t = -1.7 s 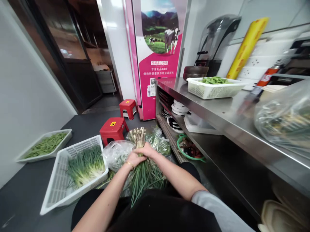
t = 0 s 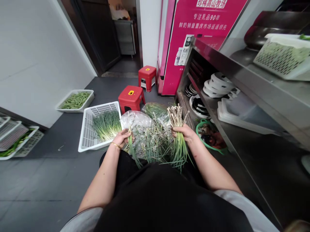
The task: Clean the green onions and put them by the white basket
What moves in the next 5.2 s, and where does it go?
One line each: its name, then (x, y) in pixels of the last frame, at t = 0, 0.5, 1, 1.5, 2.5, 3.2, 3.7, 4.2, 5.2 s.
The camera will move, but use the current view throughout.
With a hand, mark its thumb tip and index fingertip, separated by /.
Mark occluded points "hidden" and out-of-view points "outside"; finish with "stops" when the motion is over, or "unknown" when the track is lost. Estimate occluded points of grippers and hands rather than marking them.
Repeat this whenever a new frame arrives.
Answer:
bunch of unpeeled green onions: (179, 136) (150, 138) (157, 139) (158, 138) (187, 127) (164, 131) (170, 143) (185, 146) (160, 142)
left hand: (133, 133)/(132, 132) (143, 125)/(143, 124) (149, 132)/(147, 131) (147, 127)/(149, 127) (159, 135)/(159, 135) (157, 129)/(155, 129) (138, 137)/(137, 138) (130, 131)/(129, 128) (148, 130)/(146, 130)
right hand: (171, 130)/(173, 128) (143, 134)/(145, 130) (151, 136)/(150, 133) (155, 126)/(156, 125) (184, 119)/(185, 120) (159, 129)/(161, 128) (163, 147)/(166, 145) (180, 149)/(181, 146) (152, 143)/(154, 140)

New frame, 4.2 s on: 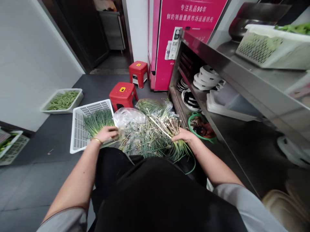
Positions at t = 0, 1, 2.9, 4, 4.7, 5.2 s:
bunch of unpeeled green onions: (176, 138) (153, 137) (147, 139) (151, 133) (151, 139) (151, 137)
small bunch of peeled green onions: hidden (130, 132) (133, 140) (134, 132) (135, 131) (133, 134)
left hand: (122, 128)/(121, 125) (140, 125)/(138, 126) (142, 132)/(143, 134) (144, 126)/(143, 127) (144, 126)/(139, 129) (145, 131)/(143, 130)
right hand: (172, 141)/(172, 138) (144, 138)/(146, 135) (144, 139)/(146, 141) (143, 129)/(145, 127) (144, 141)/(148, 138) (142, 138)/(145, 136)

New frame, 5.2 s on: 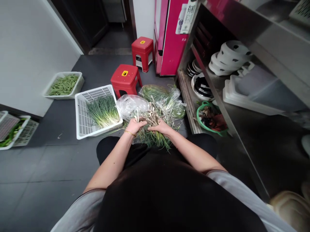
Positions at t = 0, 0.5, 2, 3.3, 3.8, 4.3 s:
bunch of unpeeled green onions: (156, 128) (178, 119) (159, 127) (165, 123) (159, 122) (169, 120)
small bunch of peeled green onions: (137, 124) (131, 124) (145, 130) (138, 134) (144, 127) (134, 127)
left hand: (150, 122)/(147, 121) (140, 119)/(139, 118) (155, 132)/(150, 129) (145, 136)/(141, 135) (154, 127)/(152, 132) (140, 120)/(143, 126)
right hand: (147, 129)/(150, 127) (169, 110)/(173, 110) (152, 125)/(154, 126) (155, 116)/(159, 117) (151, 119)/(156, 121) (158, 113)/(162, 110)

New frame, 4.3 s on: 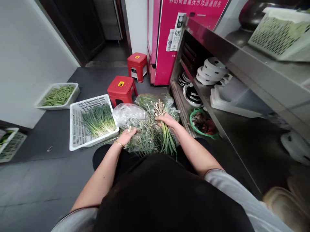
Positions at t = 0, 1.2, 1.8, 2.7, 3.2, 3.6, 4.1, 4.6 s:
bunch of unpeeled green onions: (164, 126) (160, 132) (156, 132) (151, 135) (171, 120) (165, 121) (161, 123) (153, 129)
small bunch of peeled green onions: (131, 134) (141, 136) (139, 134) (136, 132) (136, 140) (135, 138) (138, 133) (140, 135)
left hand: (137, 127)/(140, 133) (150, 135)/(149, 136) unknown
right hand: (154, 119)/(157, 117) (153, 132)/(155, 131) (147, 129)/(150, 126) (144, 134)/(147, 132) (170, 105)/(174, 110) (157, 116)/(159, 114) (151, 116)/(152, 115) (143, 125)/(145, 123)

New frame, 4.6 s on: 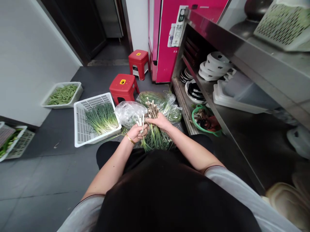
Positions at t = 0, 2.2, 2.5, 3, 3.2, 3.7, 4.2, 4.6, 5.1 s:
bunch of unpeeled green onions: (155, 125) (164, 123) (157, 132) (164, 130) (172, 128) (163, 131) (156, 126) stops
small bunch of peeled green onions: (142, 131) (141, 128) (140, 130) (126, 128) (127, 127) (131, 126) (140, 128) (142, 128) (140, 127)
left hand: (148, 125)/(147, 128) (151, 125)/(145, 127) (149, 123)/(145, 128) (132, 120)/(132, 123) unknown
right hand: (144, 121)/(147, 119) (151, 119)/(154, 118) (146, 130)/(149, 129) (157, 132)/(160, 131) (166, 132)/(169, 132) (157, 134)/(159, 132) (148, 117)/(149, 117) (145, 121)/(146, 119) (148, 118)/(148, 118)

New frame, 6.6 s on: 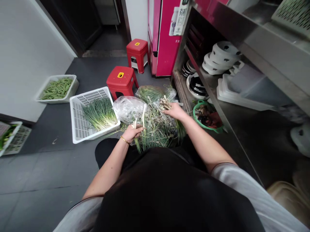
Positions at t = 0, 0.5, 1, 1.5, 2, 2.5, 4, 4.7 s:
bunch of unpeeled green onions: (171, 113) (156, 125) (155, 126) (171, 115) (176, 117) (162, 120) (168, 116) (157, 125)
small bunch of peeled green onions: (136, 132) (140, 131) (140, 131) (140, 134) (140, 137) (136, 127) (139, 131) (143, 129)
left hand: (145, 129)/(145, 129) (149, 128)/(149, 129) (150, 129)/(149, 129) (149, 132)/(150, 132) (149, 137)/(149, 138) (147, 120)/(149, 125) (149, 131)/(149, 129) (152, 128)/(152, 129)
right hand: (161, 111)/(164, 109) (148, 121)/(154, 121) (148, 123)/(152, 122) (164, 107)/(167, 110) (167, 108)/(169, 107) (153, 110)/(155, 111) (163, 103)/(167, 105) (149, 117)/(154, 119)

